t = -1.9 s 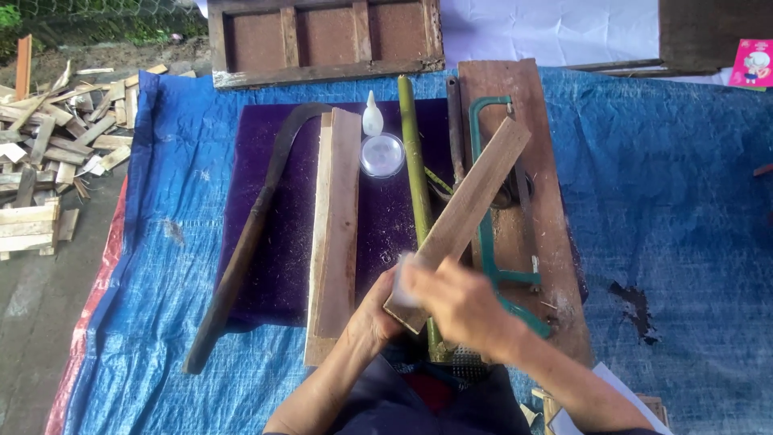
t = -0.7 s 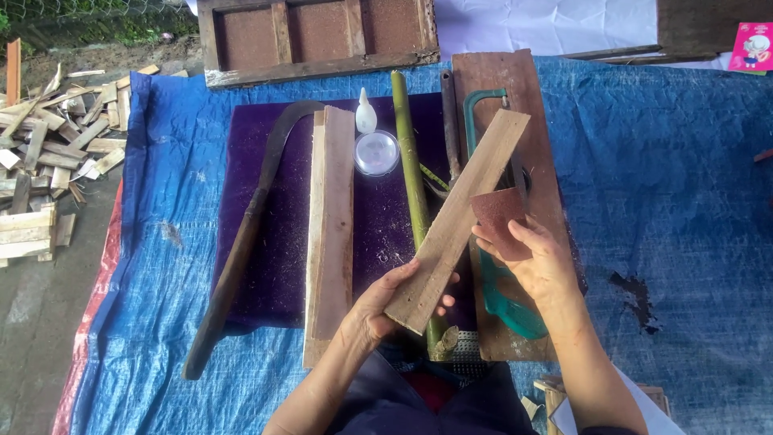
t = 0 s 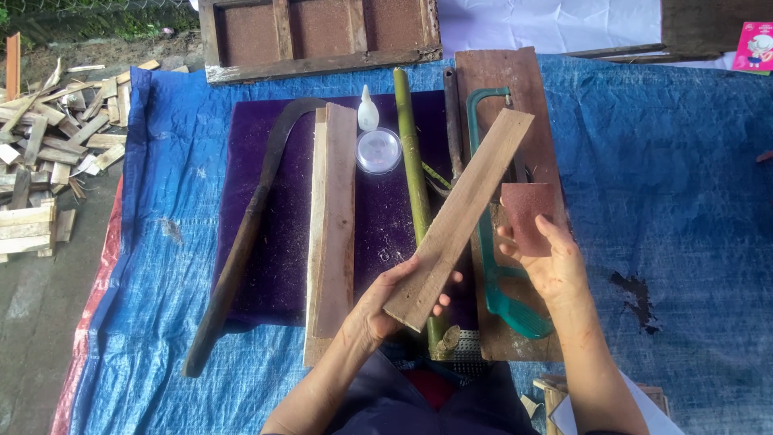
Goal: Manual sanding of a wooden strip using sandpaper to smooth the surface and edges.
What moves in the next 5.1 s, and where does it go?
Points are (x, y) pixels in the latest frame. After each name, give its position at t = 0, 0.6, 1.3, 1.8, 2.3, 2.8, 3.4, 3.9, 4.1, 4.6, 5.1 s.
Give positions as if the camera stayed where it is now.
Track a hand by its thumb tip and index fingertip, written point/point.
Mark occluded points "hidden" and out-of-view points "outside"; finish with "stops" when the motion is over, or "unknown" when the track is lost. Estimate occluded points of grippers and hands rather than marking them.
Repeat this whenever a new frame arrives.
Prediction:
flat wooden strip: (463, 217) (452, 199) (462, 219) stops
piece of sandpaper: (528, 216) (524, 216) (459, 239) (467, 194) (452, 219) (455, 215) (478, 179) stops
left hand: (419, 254)/(451, 263) (410, 254)/(432, 258) (415, 257)/(446, 262) (415, 257)/(442, 265) (413, 255)/(443, 260) (411, 257)/(442, 264) (402, 251)/(439, 264) (404, 257)/(440, 258) (406, 258)/(440, 260) stops
right hand: (533, 214)/(537, 206) (512, 215)/(522, 214) (479, 246)/(458, 241) (480, 207)/(459, 195) (470, 233)/(449, 222) (481, 228)/(448, 213) (496, 198)/(479, 174) (502, 205)/(478, 175) (501, 209)/(477, 176) stops

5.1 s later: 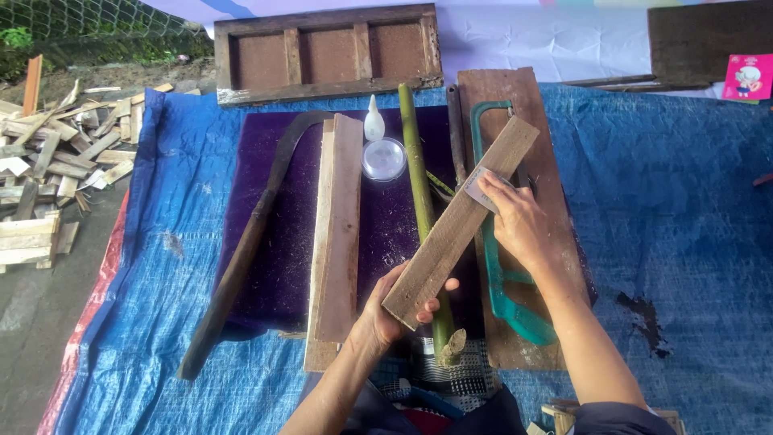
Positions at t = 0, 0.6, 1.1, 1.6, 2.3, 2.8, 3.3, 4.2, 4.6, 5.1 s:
flat wooden strip: (463, 221) (463, 223) (466, 222) (486, 223) stops
piece of sandpaper: (483, 188) (485, 187) (488, 181) (507, 173) (499, 192) (498, 200) (498, 202) (475, 225) (467, 241) (457, 260)
left hand: (415, 259)/(442, 264) (415, 261)/(444, 264) (427, 260)/(450, 273) (449, 264)/(464, 265) (455, 263)/(466, 257) (460, 262)/(472, 256) (460, 264)/(471, 256) (459, 266)/(472, 260) (456, 267)/(465, 267) (457, 263)/(464, 262)
right hand: (503, 216)/(480, 184) (504, 214)/(481, 185) (501, 200)/(486, 174) (524, 194)/(503, 169) (519, 212)/(499, 192) (517, 222)/(500, 203) (515, 220)/(499, 199) (492, 243)/(475, 227) (483, 259)/(469, 241) (475, 278)/(457, 259)

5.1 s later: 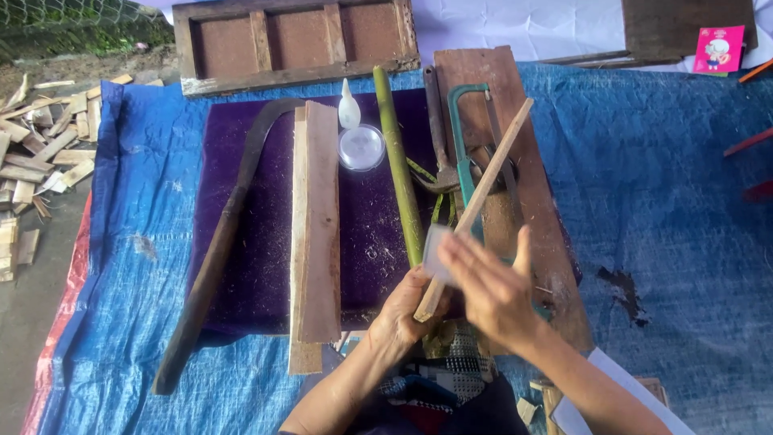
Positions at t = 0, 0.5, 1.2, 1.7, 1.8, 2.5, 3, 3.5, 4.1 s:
piece of sandpaper: (440, 253) (437, 256) (427, 291) (454, 243) (431, 283) (436, 279) (427, 293) (449, 265) (514, 225)
right hand: (459, 270)/(440, 251) (455, 278)/(438, 258) (447, 303)/(429, 285) (470, 253)/(456, 238) (452, 296)/(433, 282) (454, 294)/(436, 280) (446, 303)/(428, 286) (468, 275)/(449, 261) (519, 247)/(515, 237)

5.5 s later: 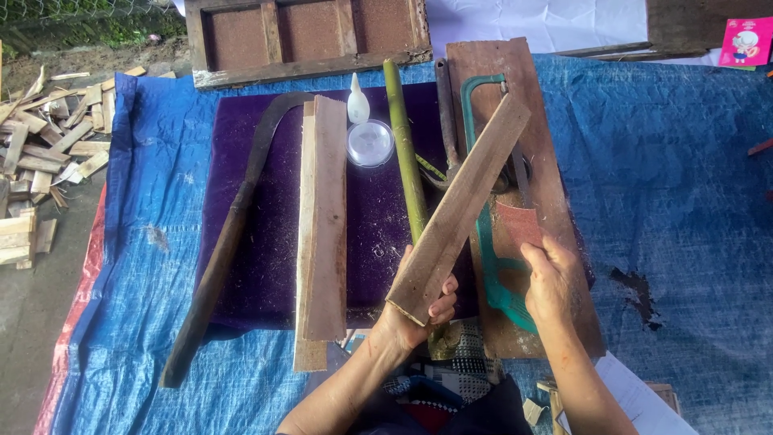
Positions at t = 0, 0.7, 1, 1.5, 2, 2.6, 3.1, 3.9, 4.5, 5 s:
flat wooden strip: (463, 207) (465, 212) (466, 209) (472, 213) (479, 220) (480, 216) (480, 216) (479, 219) (487, 224) (486, 223)
piece of sandpaper: (521, 227) (519, 227) (519, 226) (527, 225) (553, 207) (557, 167) (516, 173) (505, 175) (544, 118) (545, 114)
left hand: (407, 241)/(442, 275) (418, 250)/(462, 265) (419, 249)/(462, 261) (436, 267)/(453, 262) (446, 288)/(444, 256) (443, 287)/(442, 255) (447, 280)/(446, 251) (453, 270)/(455, 245) (471, 276)/(466, 248) (469, 275)/(463, 248)
right hand: (528, 252)/(524, 242) (523, 248)/(517, 239) (520, 247)/(517, 237) (520, 236)/(518, 232) (557, 218)/(561, 210) (555, 184)/(558, 156) (526, 190)/(514, 169) (521, 190)/(500, 169) (554, 138)/(542, 113) (557, 135)/(543, 106)

